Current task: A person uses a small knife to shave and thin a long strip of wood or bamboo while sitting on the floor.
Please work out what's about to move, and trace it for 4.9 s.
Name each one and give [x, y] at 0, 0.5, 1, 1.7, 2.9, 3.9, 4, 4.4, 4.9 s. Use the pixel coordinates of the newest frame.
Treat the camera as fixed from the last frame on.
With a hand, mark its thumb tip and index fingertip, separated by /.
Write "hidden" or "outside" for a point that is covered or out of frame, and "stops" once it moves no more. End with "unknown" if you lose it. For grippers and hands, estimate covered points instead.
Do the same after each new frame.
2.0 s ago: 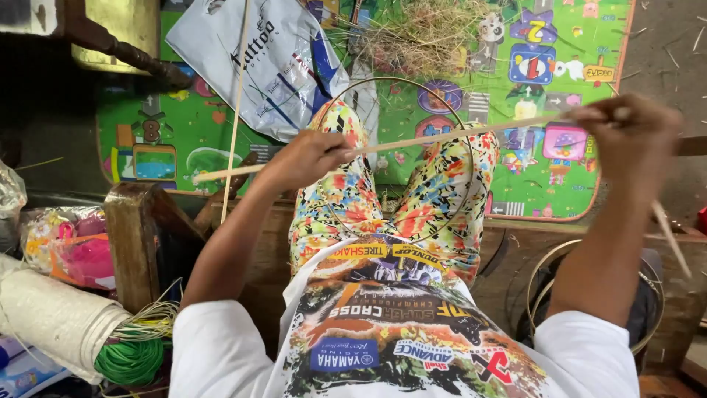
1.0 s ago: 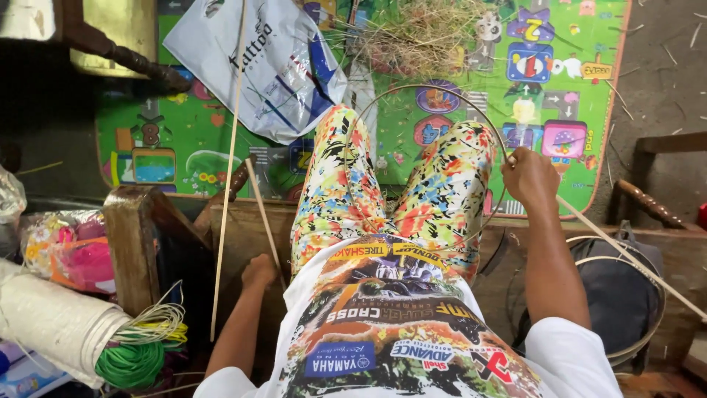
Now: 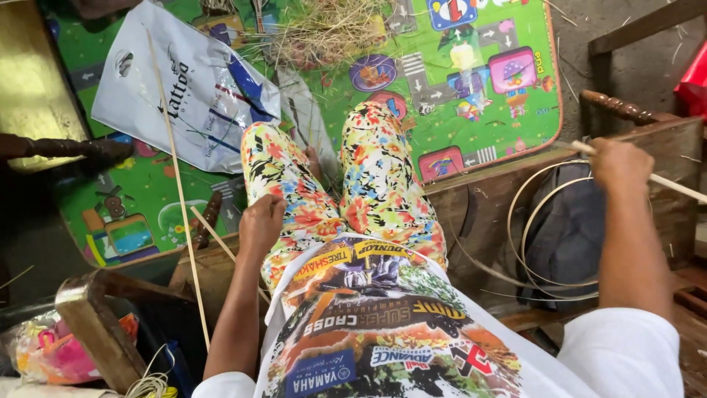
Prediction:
thin bamboo strip: [245, 272] [243, 268] [244, 271] [244, 268] [289, 220] [236, 140] [224, 122] [194, 110] [237, 180]
thin bamboo strip: [657, 179] [634, 184] [615, 204] [576, 230] stops
bamboo hoop: [536, 216] [510, 230] stops
small dark knife: hidden hidden hidden hidden [476, 202] [303, 76] [284, 84] [246, 111] [390, 20]
left hand: [283, 202]/[282, 203] [291, 198]/[290, 201] [225, 214]/[222, 209] [205, 208]/[203, 211] [299, 153]/[318, 156] [238, 140]/[251, 145] [224, 127]/[239, 129] [198, 112]/[207, 113] [253, 160]/[268, 162]
right hand: [599, 154]/[594, 158] [523, 165]/[560, 156] [544, 177]/[532, 157] [524, 202]/[542, 187] [477, 189]/[486, 163] [275, 14]/outside [249, 39]/outside [208, 98]/[189, 78] outside

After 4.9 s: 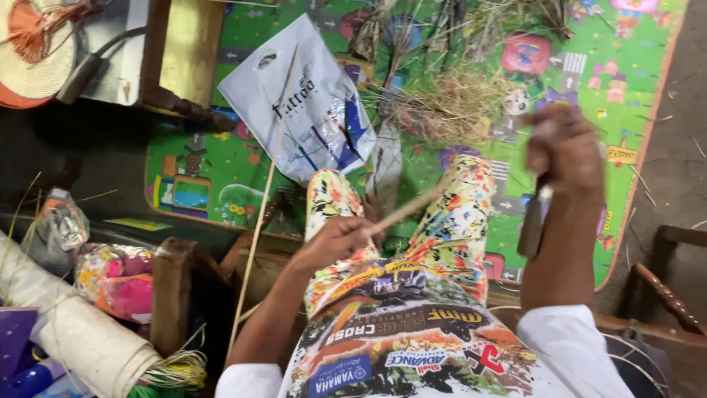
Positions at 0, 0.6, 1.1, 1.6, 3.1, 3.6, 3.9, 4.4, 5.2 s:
thin bamboo strip: [351, 241] [442, 224] [418, 219] [385, 229] [396, 235] [404, 236] [409, 237] [406, 237] [412, 250]
small dark knife: [540, 193] [547, 219] [489, 242] [542, 238] [496, 227] [514, 253] [509, 255] [503, 258] [513, 263]
left hand: [372, 233]/[381, 238] [463, 216]/[465, 218] [439, 202]/[455, 194] [408, 216]/[420, 213] [460, 203]/[467, 190] [485, 184]/[486, 187] [486, 188]/[489, 186] [476, 187]/[487, 181] [505, 222]/[480, 208]
right hand: [531, 140]/[537, 119] [537, 171]/[533, 153] [475, 196]/[478, 175] [538, 170]/[541, 161] [493, 184]/[497, 165] [514, 204]/[545, 162] [505, 206]/[549, 161] [498, 210]/[543, 164] [521, 218]/[538, 190]

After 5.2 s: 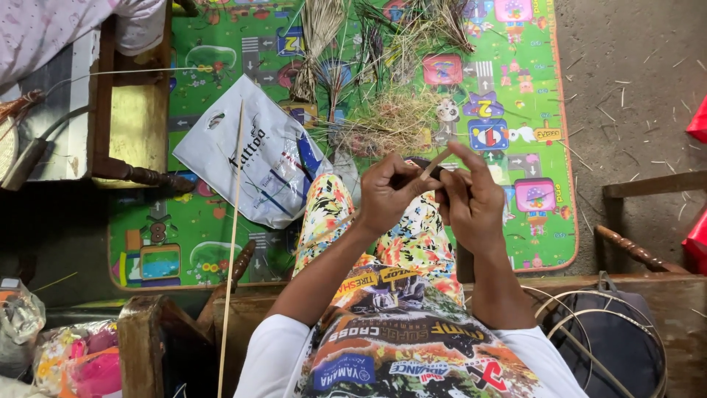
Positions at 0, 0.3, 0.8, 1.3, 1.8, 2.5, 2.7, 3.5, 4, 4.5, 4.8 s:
thin bamboo strip: [367, 230] [356, 220] [358, 204] [357, 208] [358, 222] [356, 211] [356, 211] [355, 214] [360, 221] stops
small dark knife: [455, 216] [539, 176] [442, 212] [443, 213] [451, 209] [439, 214] [439, 215] [461, 210] [447, 222] [471, 212] [449, 224]
left hand: [437, 181]/[415, 177] [404, 176]/[389, 187] [401, 158]/[405, 156] [416, 173]/[410, 166] [418, 176]/[401, 180] [418, 178]/[411, 173] [419, 178]/[412, 175] [419, 180]/[399, 186] [402, 177]/[410, 163] [405, 189]/[411, 177] [409, 180]/[414, 165]
right hand: [450, 176]/[454, 146] [565, 119]/[557, 102] [422, 161]/[436, 117] [422, 164]/[434, 123] [443, 166]/[437, 148] [422, 168]/[435, 130] [420, 171]/[435, 131] [443, 163]/[446, 142] [428, 177]/[439, 133] [464, 161]/[456, 151] [433, 181]/[447, 134]

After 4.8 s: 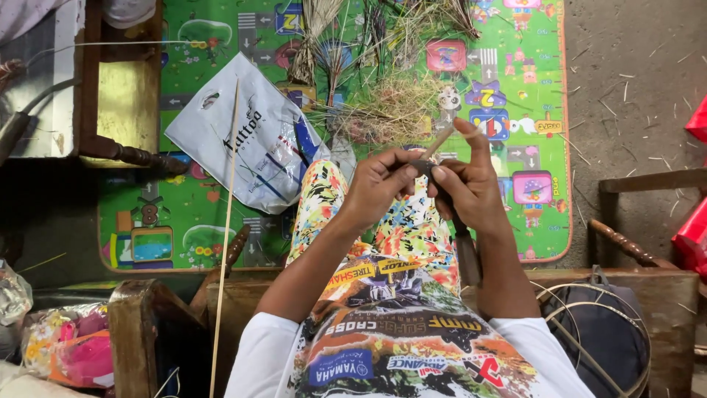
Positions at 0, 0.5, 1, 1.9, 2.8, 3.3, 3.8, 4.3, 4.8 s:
thin bamboo strip: [365, 216] [367, 219] [372, 216] [373, 217] [380, 217] [365, 208] [362, 219] [361, 225] [364, 228]
small dark knife: [455, 217] [465, 209] [454, 218] [471, 210] [455, 204] [449, 230] [447, 209] [480, 219] [461, 243]
left hand: [415, 169]/[420, 154] [428, 176]/[418, 175] [425, 177]/[426, 161] [424, 189]/[425, 172] [430, 176]/[414, 190] [431, 181]/[415, 202] [414, 174]/[425, 180] [422, 181]/[429, 180] [428, 195]/[436, 191]
right hand: [439, 172]/[457, 123] [460, 163]/[453, 147] [443, 175]/[460, 130] [465, 165]/[460, 145] [436, 164]/[458, 130] [423, 169]/[428, 145] [431, 171]/[471, 125] [500, 186]/[490, 143] [482, 189]/[435, 161]

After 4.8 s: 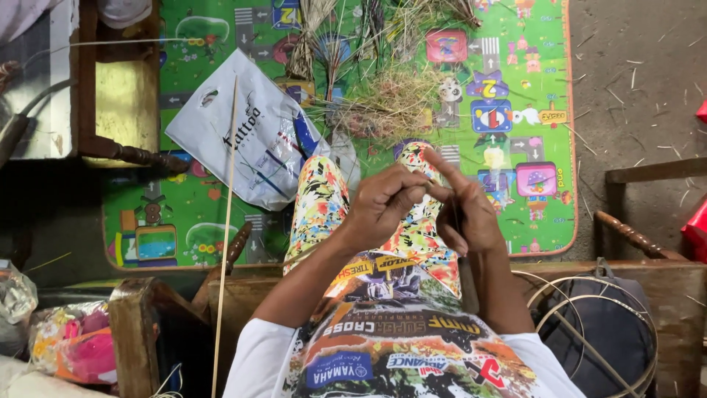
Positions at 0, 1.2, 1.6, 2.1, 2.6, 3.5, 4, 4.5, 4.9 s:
thin bamboo strip: [359, 223] [342, 209] [343, 210] [338, 206] [337, 201] [364, 223] [333, 207] [343, 218] [343, 215]
small dark knife: [458, 238] [472, 254] [473, 256] [474, 256] [474, 254] [470, 233] [475, 201] [442, 225] [446, 228]
left hand: [422, 188]/[431, 184] [436, 216]/[449, 213] [438, 223]/[451, 221] [438, 225]/[453, 222] [436, 220]/[458, 220] [440, 184]/[428, 193] [370, 156]/[376, 151] [399, 173]/[408, 164] [399, 177]/[409, 170]
right hand: [478, 182]/[431, 154] [460, 220]/[423, 181] [459, 228]/[429, 185] [463, 228]/[432, 189] [464, 229]/[434, 191] [457, 184]/[458, 145] [471, 147]/[476, 147] [422, 178]/[420, 153] [422, 181]/[415, 167]

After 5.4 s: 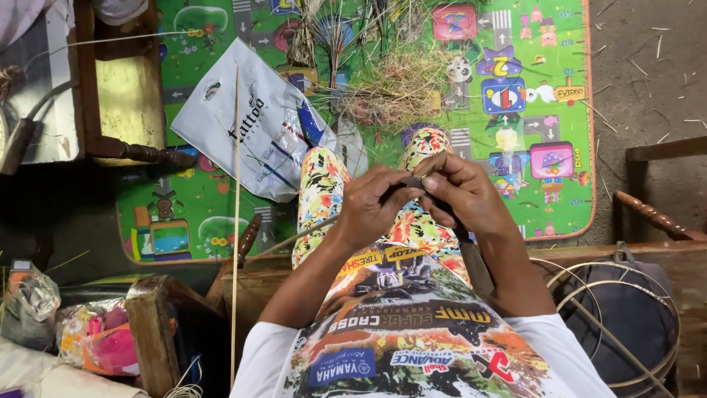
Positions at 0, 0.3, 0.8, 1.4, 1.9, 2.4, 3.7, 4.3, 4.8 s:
thin bamboo strip: [345, 216] [349, 211] [343, 217] [336, 211] [344, 221] [322, 221] [325, 222] [325, 237] [349, 228]
small dark knife: [456, 227] [458, 226] [460, 232] [462, 231] [451, 231] [457, 235] [457, 240] [491, 205] [453, 234]
left hand: [418, 186]/[415, 175] [421, 188]/[412, 186] [422, 196]/[420, 178] [421, 194]/[413, 194] [392, 180]/[398, 174] [408, 201]/[414, 185] [415, 205]/[410, 194] [383, 207]/[384, 210] [401, 192]/[409, 185]
right hand: [428, 181]/[419, 174] [431, 182]/[421, 183] [431, 191]/[424, 179] [435, 186]/[428, 183] [435, 182]/[421, 154] [421, 200]/[414, 181] [427, 201]/[417, 194] [490, 137]/[485, 124] [420, 192]/[414, 178]

